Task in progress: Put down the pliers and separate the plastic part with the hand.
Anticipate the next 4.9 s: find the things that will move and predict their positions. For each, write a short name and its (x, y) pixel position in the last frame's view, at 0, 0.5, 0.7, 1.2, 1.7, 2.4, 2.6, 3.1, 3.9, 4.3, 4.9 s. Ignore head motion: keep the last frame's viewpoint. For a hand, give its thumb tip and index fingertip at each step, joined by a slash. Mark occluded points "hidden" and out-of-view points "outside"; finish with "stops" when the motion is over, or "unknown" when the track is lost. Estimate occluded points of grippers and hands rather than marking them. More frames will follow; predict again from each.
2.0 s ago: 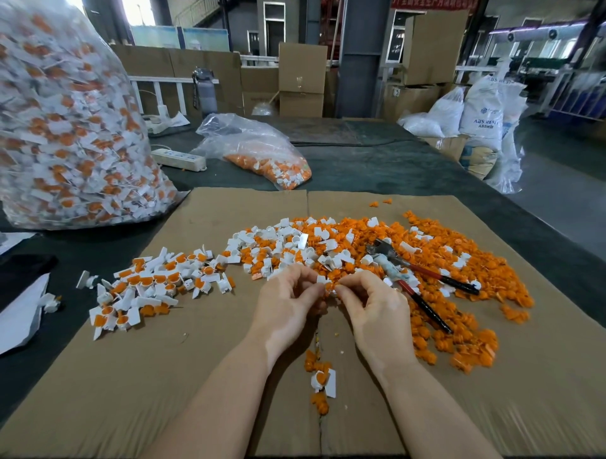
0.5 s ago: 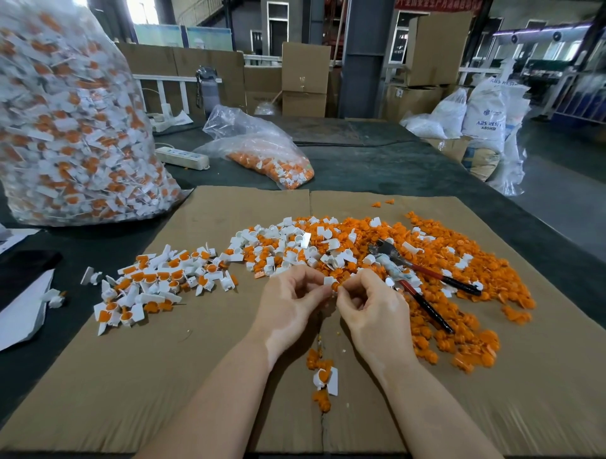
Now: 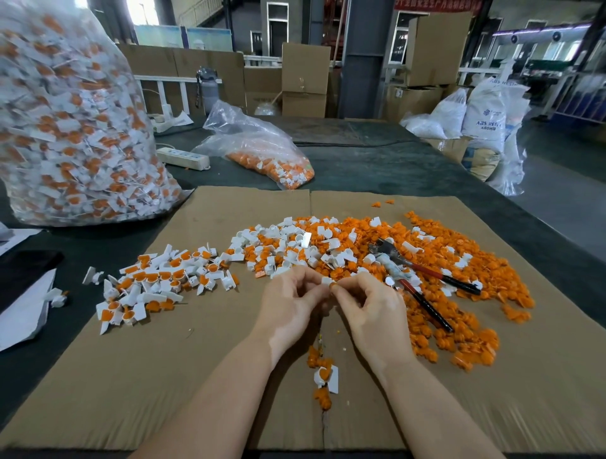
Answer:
left hand: (329, 284)/(329, 285) (322, 283)/(327, 271) (324, 284)/(331, 273) (326, 282)/(331, 271) (319, 283)/(328, 274) (334, 284)/(342, 260) (333, 285)/(343, 257) (336, 287)/(340, 255) (338, 288)/(342, 256) (341, 293)/(344, 260) (319, 274)/(325, 260)
right hand: (333, 286)/(333, 289) (332, 284)/(326, 272) (331, 286)/(324, 271) (344, 280)/(339, 281) (336, 288)/(335, 292) (351, 272)/(346, 271) (350, 271)/(345, 271) (346, 273)/(343, 275) (347, 277)/(349, 283) (348, 278)/(351, 287) (338, 287)/(340, 297)

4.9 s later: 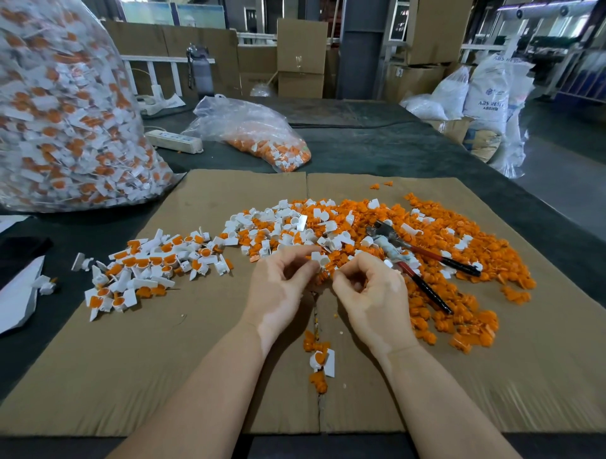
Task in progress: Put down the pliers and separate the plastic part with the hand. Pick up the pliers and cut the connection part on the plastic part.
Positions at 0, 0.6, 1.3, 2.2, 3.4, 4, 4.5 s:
pliers with red and black handles: (413, 258) (413, 258) (413, 258) (413, 258) (359, 279) stops
small white and orange plastic part: (321, 259) (335, 271) (321, 267) (317, 262) (304, 245) stops
left hand: (315, 258)/(321, 243) (329, 268)/(337, 255) (316, 266)/(324, 253) (322, 262)/(324, 255) (304, 248)/(303, 241) stops
right hand: (335, 271)/(337, 281) (336, 276)/(340, 285) (331, 268)/(328, 257) (359, 249)/(365, 234) (344, 267)/(359, 293) (326, 260)/(340, 286) (332, 265)/(349, 272)

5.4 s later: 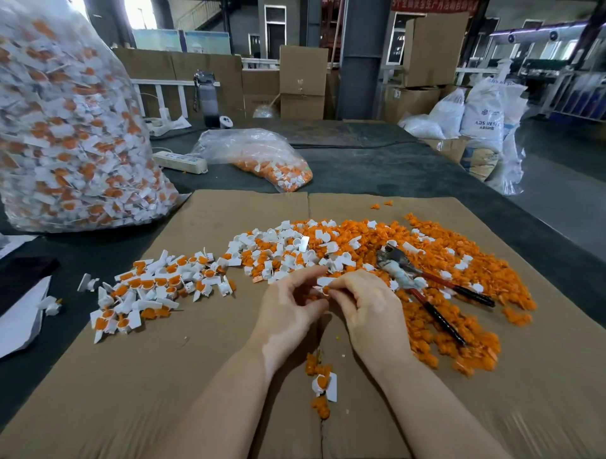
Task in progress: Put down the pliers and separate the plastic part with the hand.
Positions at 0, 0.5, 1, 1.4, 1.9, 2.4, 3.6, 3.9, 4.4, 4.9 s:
small white and orange plastic part: hidden hidden hidden hidden hidden (284, 272) (322, 283) (324, 284) (333, 289) (323, 287)
left hand: (328, 299)/(331, 269) (335, 297)/(337, 276) (242, 276)/(239, 268) (260, 278)/(265, 267) (281, 267)/(283, 257) (292, 268)/(282, 259) (321, 280)/(322, 282) (325, 286)/(321, 271) (332, 291)/(334, 287) (323, 287)/(325, 278)
right hand: (332, 291)/(331, 291) (333, 295)/(332, 294) (340, 293)/(340, 293) (341, 297)/(338, 295) (333, 314)/(327, 309) (336, 308)/(331, 304) (347, 287)/(341, 283) (340, 289)/(336, 287) (336, 296)/(344, 304) (331, 294)/(330, 274)

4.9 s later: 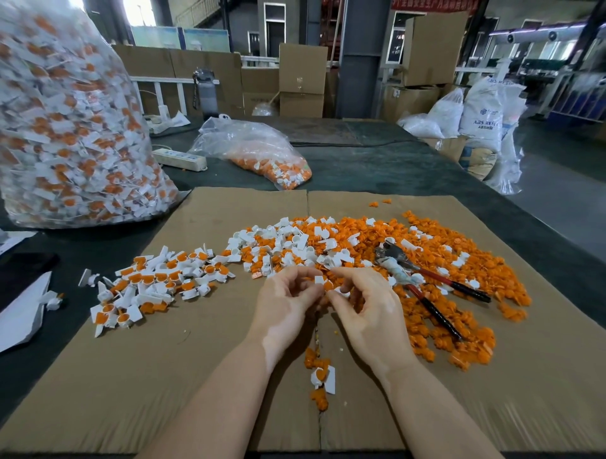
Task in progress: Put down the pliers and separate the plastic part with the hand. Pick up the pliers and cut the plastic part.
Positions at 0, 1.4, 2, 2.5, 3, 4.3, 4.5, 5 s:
pliers with red and black handles: (419, 281) (401, 268) (354, 293) (352, 294) (353, 293) (419, 278) stops
small white and orange plastic part: (322, 282) (309, 265) (302, 263) (302, 265) (304, 266) (325, 282) (321, 285) (305, 282)
left hand: (321, 282)/(324, 273) (314, 268)/(312, 261) (306, 267)/(302, 259) (305, 270)/(303, 260) (308, 272)/(306, 264) (329, 296)/(332, 270) (331, 294)/(336, 271) (313, 277)/(318, 264)
right hand: (330, 288)/(329, 269) (379, 261)/(393, 263) (341, 281)/(354, 303) (322, 283)/(344, 302) (323, 284)/(347, 301) (346, 287)/(339, 274) (332, 293)/(329, 286) (340, 284)/(339, 281)

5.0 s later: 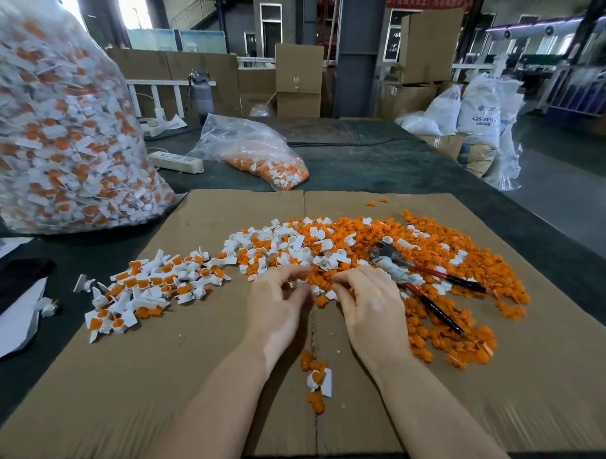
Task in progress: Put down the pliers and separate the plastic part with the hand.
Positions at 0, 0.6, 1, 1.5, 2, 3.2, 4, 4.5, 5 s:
left hand: (309, 279)/(314, 266) (235, 275)/(243, 253) (283, 274)/(287, 262) (294, 278)/(295, 270) (290, 274)/(293, 269) (290, 282)/(286, 284) (286, 283)/(284, 276) (287, 275)/(285, 270) (318, 286)/(325, 279)
right hand: (336, 286)/(335, 283) (347, 301)/(333, 294) (333, 306)/(326, 299) (323, 307)/(327, 303) (321, 304)/(330, 308) (330, 298)/(327, 296) (330, 296)/(327, 292) (332, 290)/(328, 290) (329, 294)/(322, 288)

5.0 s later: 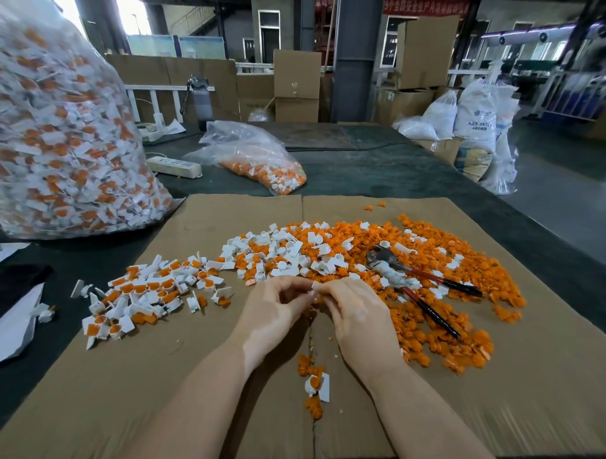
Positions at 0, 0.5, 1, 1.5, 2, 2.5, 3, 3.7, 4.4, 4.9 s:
small white and orange plastic part: hidden hidden (327, 329) (327, 329) (313, 316) (323, 291) (320, 288) (315, 288) (329, 290) (327, 291)
left hand: (315, 291)/(322, 283) (318, 284)/(314, 278) (318, 285)/(317, 272) (337, 317)/(334, 307) (317, 304)/(312, 301) (328, 291)/(331, 282) (320, 290)/(319, 290) (313, 287)/(315, 288) (326, 293)/(331, 275) (326, 294)/(324, 269)
right hand: (327, 298)/(320, 292) (334, 305)/(327, 298) (342, 309)/(332, 300) (342, 299)/(335, 293) (338, 294)/(334, 286) (333, 295)/(329, 289) (331, 290)/(336, 296) (326, 290)/(329, 291) (339, 282)/(331, 286) (335, 281)/(331, 286)

